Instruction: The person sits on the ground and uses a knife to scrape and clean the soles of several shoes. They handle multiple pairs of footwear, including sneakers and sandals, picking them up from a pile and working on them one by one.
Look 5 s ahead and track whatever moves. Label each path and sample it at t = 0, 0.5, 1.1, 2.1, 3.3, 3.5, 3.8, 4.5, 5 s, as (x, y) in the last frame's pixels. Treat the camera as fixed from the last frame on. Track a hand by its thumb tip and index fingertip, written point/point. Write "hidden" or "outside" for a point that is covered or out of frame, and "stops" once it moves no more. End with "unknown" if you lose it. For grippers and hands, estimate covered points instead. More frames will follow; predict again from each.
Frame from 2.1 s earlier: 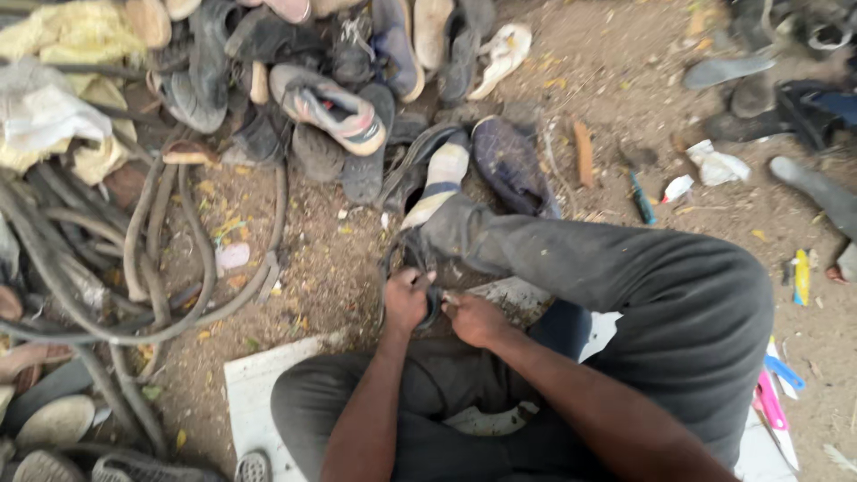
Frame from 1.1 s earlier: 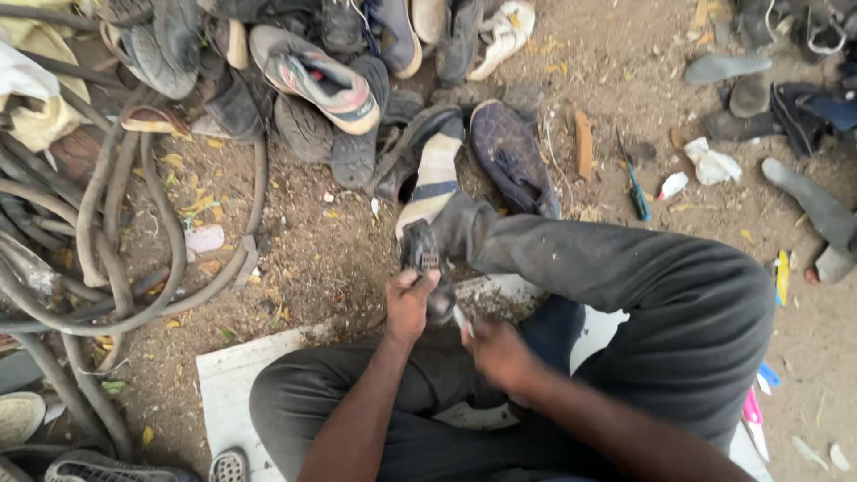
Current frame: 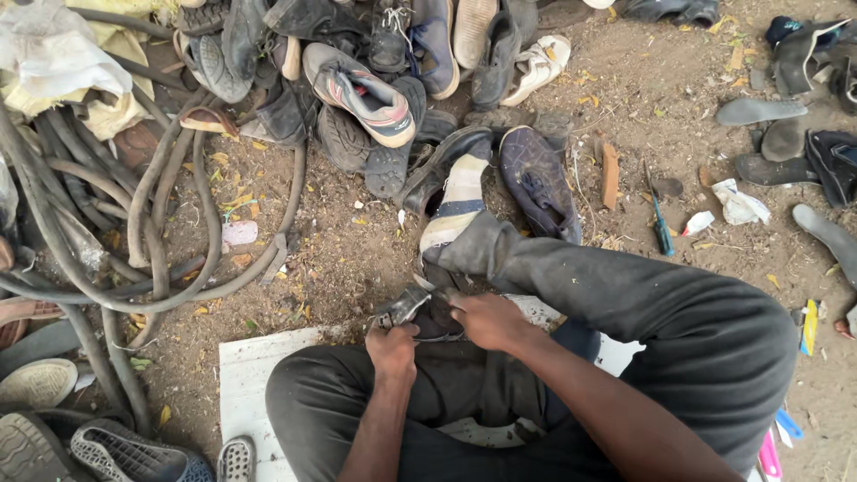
knife: (439, 296) (449, 325) (466, 312) (435, 322) (461, 281) (492, 273) (475, 278) (478, 290) (452, 281)
worn black shoe: (408, 303) (414, 329) (418, 283) (324, 245) hidden hidden hidden hidden hidden
black leather shoe: (439, 166) (439, 166) (439, 166) (439, 166) (439, 166) (440, 162) (363, 242) (418, 256) (416, 259)
left hand: (415, 327)/(404, 310) (418, 347)/(405, 327) (418, 289)/(407, 288) (353, 251)/(353, 266) (429, 216)/(406, 204) (412, 199)/(398, 188) (343, 291)/(321, 295) (428, 286)/(425, 277) (433, 272)/(425, 274)
right hand: (458, 314)/(452, 292) (464, 343)/(469, 342) (475, 331)/(473, 317) (452, 351)/(452, 331) (471, 312)/(474, 285) (497, 306)/(502, 285) (482, 308)/(484, 286) (498, 330)/(500, 300) (461, 305)/(453, 284)

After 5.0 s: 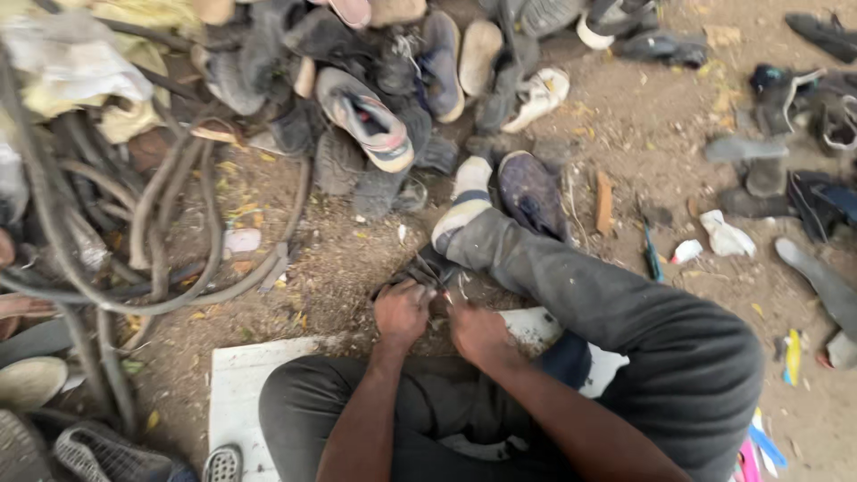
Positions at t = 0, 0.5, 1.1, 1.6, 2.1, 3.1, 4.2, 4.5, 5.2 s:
knife: (449, 299) (440, 325) (422, 369) (432, 362) (474, 379) (473, 344) (447, 346) (437, 347) (455, 325)
black leather shoe: (415, 274) (422, 271) (423, 284) (431, 291) (460, 302) (489, 302) (412, 306) (409, 303) (420, 293)
left hand: (430, 289)/(422, 291) (423, 290)/(412, 290) (414, 285)/(412, 286) (433, 317)/(416, 322) (466, 316)/(464, 320) (478, 342)/(479, 325) (417, 279)/(418, 286) (399, 275)/(403, 286) (434, 314)/(412, 291)
right hand: (456, 322)/(449, 301) (440, 324)/(437, 317) (418, 368)/(414, 359) (430, 373)/(435, 379) (471, 390)/(476, 373) (465, 353)/(460, 359) (451, 358)/(451, 343) (443, 379)/(447, 374) (459, 336)/(459, 324)

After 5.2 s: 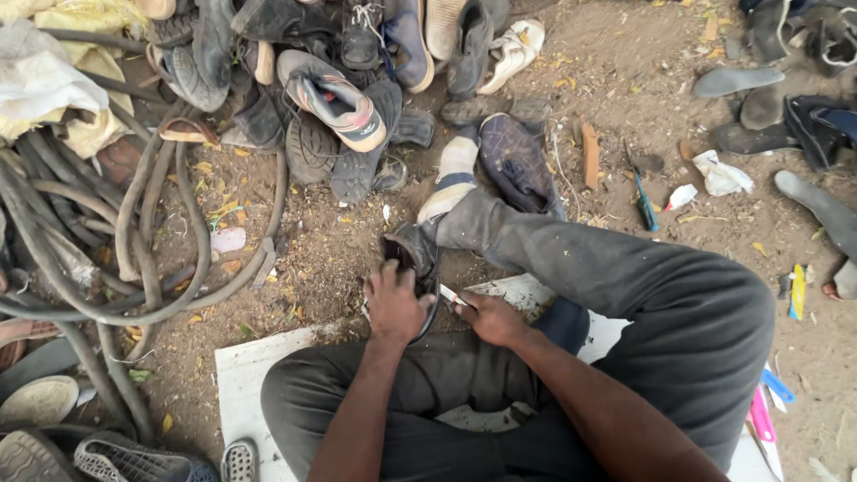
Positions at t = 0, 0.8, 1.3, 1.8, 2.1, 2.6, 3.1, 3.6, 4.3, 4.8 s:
knife: (454, 299) (459, 329) (466, 371) (474, 291) (459, 228) (447, 284) (446, 310) (423, 310) (487, 376) (468, 343)
black leather shoe: (411, 272) (427, 274) (440, 282) (402, 295) (394, 280) (405, 286) (406, 293) (399, 315) (406, 341) (411, 347)
left hand: (430, 290)/(405, 270) (441, 299)/(437, 298) (435, 291)/(436, 279) (401, 308)/(396, 300) (402, 312)/(350, 291) (425, 292)/(413, 293) (418, 291)/(410, 299) (409, 311)/(407, 316) (395, 353)/(393, 356) (375, 368)/(373, 371)
right hand: (458, 309)/(458, 297) (462, 350)/(465, 343) (466, 394)/(470, 378) (480, 324)/(492, 301) (477, 271)/(479, 245) (462, 299)/(454, 283) (459, 321)/(453, 312) (439, 332)/(445, 334) (504, 390)/(485, 366) (486, 387)/(507, 390)

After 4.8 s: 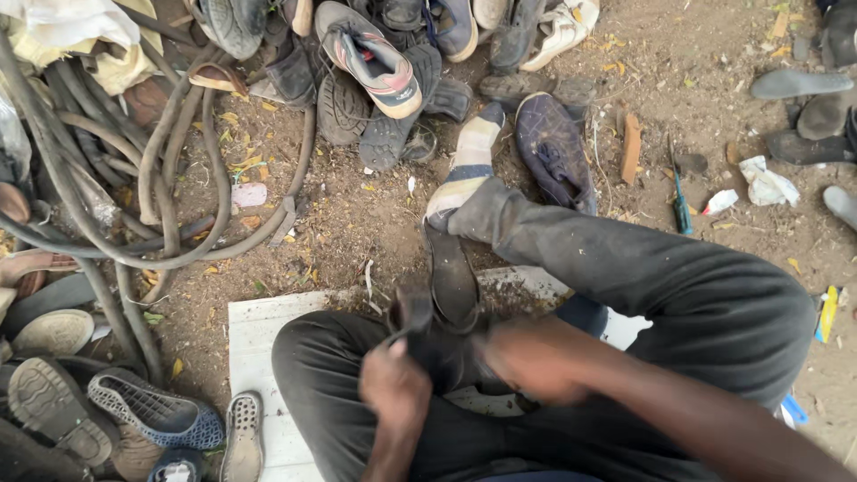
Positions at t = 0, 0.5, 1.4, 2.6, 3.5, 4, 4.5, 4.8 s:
knife: (481, 325) (466, 297) (503, 244) (460, 225) (464, 248) (455, 266) (444, 267) (466, 286)
black leather shoe: (426, 321) (441, 284) (448, 285) hidden hidden hidden hidden hidden
dusty navy slip-on shoe: (553, 153) (553, 153) (553, 153) (389, 222) (433, 215) (433, 225) (432, 226) (438, 232)
left hand: (388, 338)/(386, 341) (444, 257)/(414, 243) (438, 257)/(426, 254) (404, 283)/(391, 271) (427, 251)/(424, 247) (433, 264)/(431, 265) (438, 270)/(432, 271) (446, 277)/(441, 275)
right hand: (497, 370)/(516, 375) (473, 313)/(468, 294) (502, 273)/(511, 261) (446, 260)/(462, 271) (482, 270)/(486, 261) (479, 298)/(476, 282) (469, 297)/(471, 291) (478, 301)/(483, 297)

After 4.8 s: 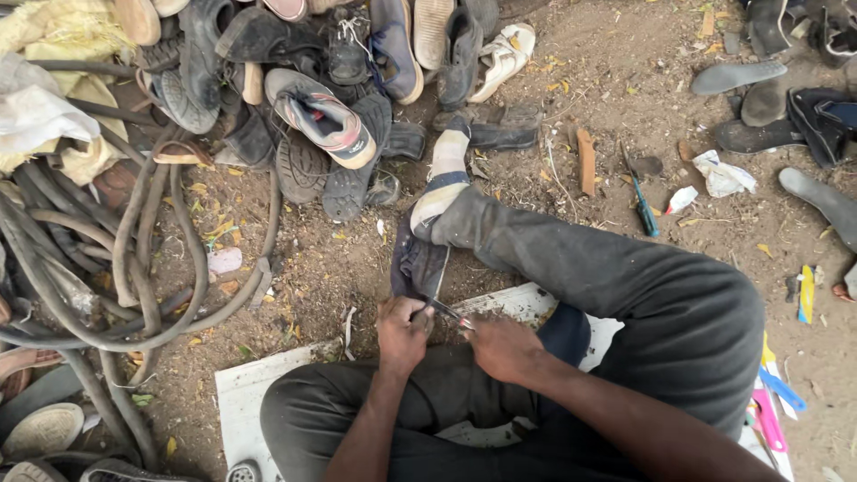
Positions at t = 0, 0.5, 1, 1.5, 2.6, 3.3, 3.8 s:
knife: (451, 315) (448, 321) (467, 359) (466, 346) (472, 341) (476, 306) (444, 293)
dusty navy slip-on shoe: (416, 265) (421, 274) (435, 285) (448, 278) (468, 277) (398, 307) (392, 294)
left hand: (429, 310)/(423, 309) (437, 316)/(431, 317) (449, 314)/(446, 315) (455, 302)/(451, 303) (489, 277)/(492, 272) (451, 293)/(447, 298) (427, 271)/(424, 266)
right hand: (465, 329)/(470, 323) (456, 339)/(460, 342) (464, 376)/(468, 365) (459, 373)/(462, 350) (458, 349)/(462, 355) (473, 320)/(483, 326) (446, 315)/(453, 313)

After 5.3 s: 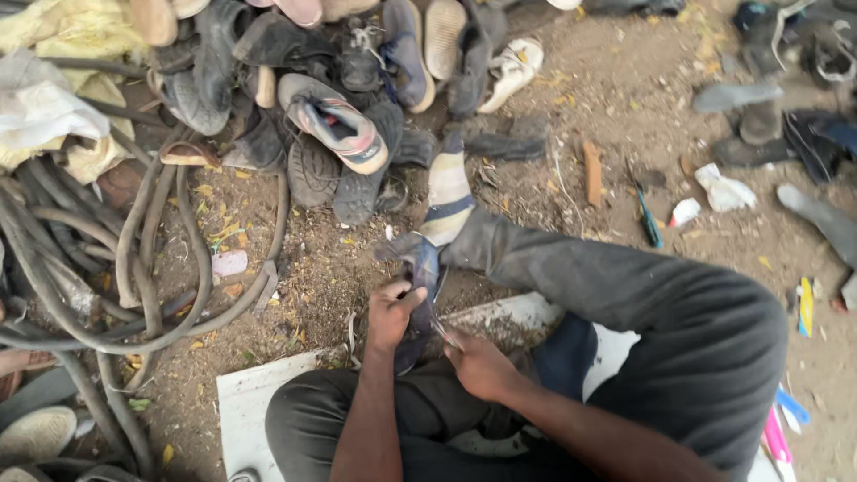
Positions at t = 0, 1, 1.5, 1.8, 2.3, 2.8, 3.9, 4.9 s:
knife: (445, 333) (455, 311) (434, 353) (457, 383) (465, 305) (483, 344) (473, 367) (420, 253)
dusty navy slip-on shoe: (412, 297) (398, 304) (393, 301) (413, 311) (423, 260) (431, 277) (408, 288) (416, 285)
left hand: (424, 294)/(412, 301) (383, 277)/(384, 287) (377, 269)/(380, 265) (405, 296)/(386, 311) (453, 277)/(443, 299) (460, 290)/(460, 307) (380, 319)/(376, 318) (421, 265)/(411, 270)
right hand: (441, 332)/(441, 319) (453, 343)/(456, 337) (438, 374)/(441, 372) (446, 394)/(451, 391) (462, 326)/(466, 325) (490, 376)/(488, 361) (484, 389)/(485, 370) (435, 273)/(430, 258)

